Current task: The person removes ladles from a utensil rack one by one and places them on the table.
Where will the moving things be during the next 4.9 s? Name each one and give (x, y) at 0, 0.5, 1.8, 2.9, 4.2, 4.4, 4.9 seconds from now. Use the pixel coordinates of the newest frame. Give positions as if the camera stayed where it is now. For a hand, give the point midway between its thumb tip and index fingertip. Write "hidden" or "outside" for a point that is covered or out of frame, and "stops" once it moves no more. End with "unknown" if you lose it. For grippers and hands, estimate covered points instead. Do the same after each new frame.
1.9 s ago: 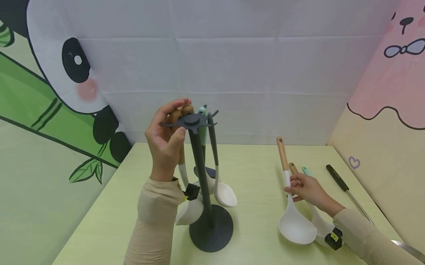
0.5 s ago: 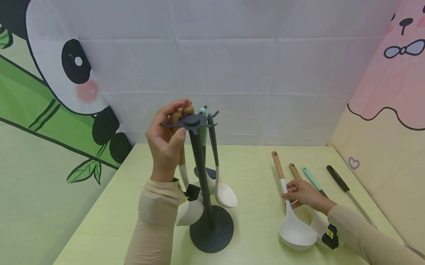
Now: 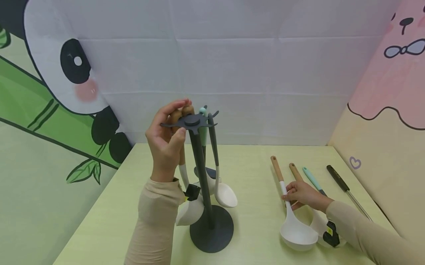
right hand: (276, 196) (275, 197) (273, 202) (275, 201) (235, 182) (223, 179) (209, 186)

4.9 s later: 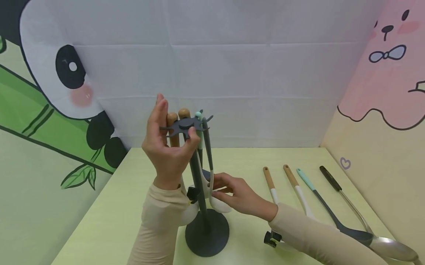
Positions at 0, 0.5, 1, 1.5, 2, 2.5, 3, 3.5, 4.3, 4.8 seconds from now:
white ladle with gray handle: (212, 171) (209, 175) (210, 176) (212, 177) (217, 176) (230, 171) (242, 166) (250, 162) (257, 155) (264, 151)
right hand: (204, 188) (200, 193) (202, 195) (204, 195) (211, 194) (229, 189) (243, 180) (252, 176) (263, 169) (273, 164)

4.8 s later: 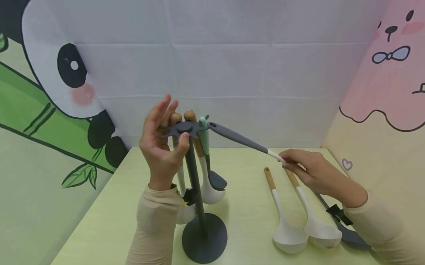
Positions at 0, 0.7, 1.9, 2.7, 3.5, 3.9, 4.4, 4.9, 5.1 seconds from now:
white ladle with gray handle: (268, 152) (271, 150) (286, 138) (299, 123) (289, 128) (283, 132) (277, 139) (273, 147) (271, 152)
right hand: (276, 165) (279, 165) (292, 156) (298, 143) (282, 150) (276, 152) (270, 157) (265, 163) (263, 167)

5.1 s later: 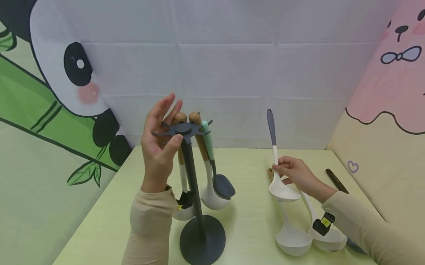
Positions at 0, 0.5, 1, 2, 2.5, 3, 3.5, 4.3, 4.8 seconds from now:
white ladle with gray handle: (276, 153) (271, 162) (269, 171) (264, 187) (263, 192) (262, 195) (261, 198) (259, 200) (258, 202)
right hand: (267, 168) (261, 175) (260, 182) (257, 197) (256, 202) (254, 206) (255, 207) (254, 210) (254, 213)

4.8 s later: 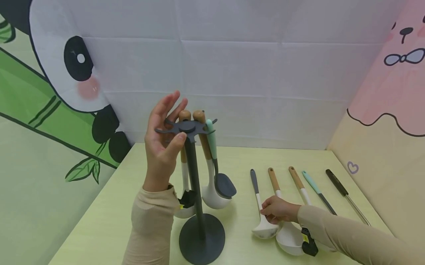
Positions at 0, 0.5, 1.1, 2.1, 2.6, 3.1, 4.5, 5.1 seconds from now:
white ladle with gray handle: (259, 202) (259, 203) (259, 204) (261, 207) (270, 214) stops
dark ladle with mint handle: (215, 160) (215, 160) (215, 160) (215, 160) (215, 160) (215, 160) (220, 170) (226, 169)
left hand: (172, 115) (172, 115) (170, 113) (166, 114) (165, 116) (158, 122) (171, 127) (172, 127)
right hand: (255, 213) (255, 215) (255, 216) (256, 216) (256, 205) (244, 178) (207, 176) (212, 175)

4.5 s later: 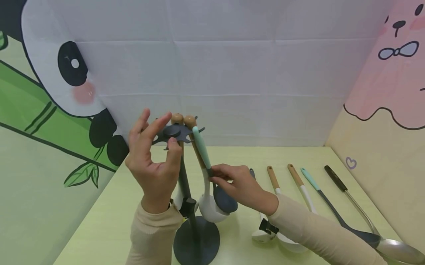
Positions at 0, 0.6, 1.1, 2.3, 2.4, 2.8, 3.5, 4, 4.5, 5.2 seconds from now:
dark ladle with mint handle: (210, 170) (215, 169) (224, 166) (235, 160) (236, 160) (238, 157) (241, 155) (243, 158) (241, 165) (239, 180)
dark gray utensil rack: (185, 189) (186, 189) (184, 189) (178, 189) (178, 189) (177, 189) (175, 190) (173, 191) stops
left hand: (163, 129) (164, 129) (162, 128) (151, 128) (150, 128) (147, 128) (143, 128) (140, 128) (137, 129) (135, 129)
right hand: (203, 176) (208, 175) (218, 173) (227, 166) (228, 166) (229, 163) (232, 159) (235, 160) (234, 165) (231, 174)

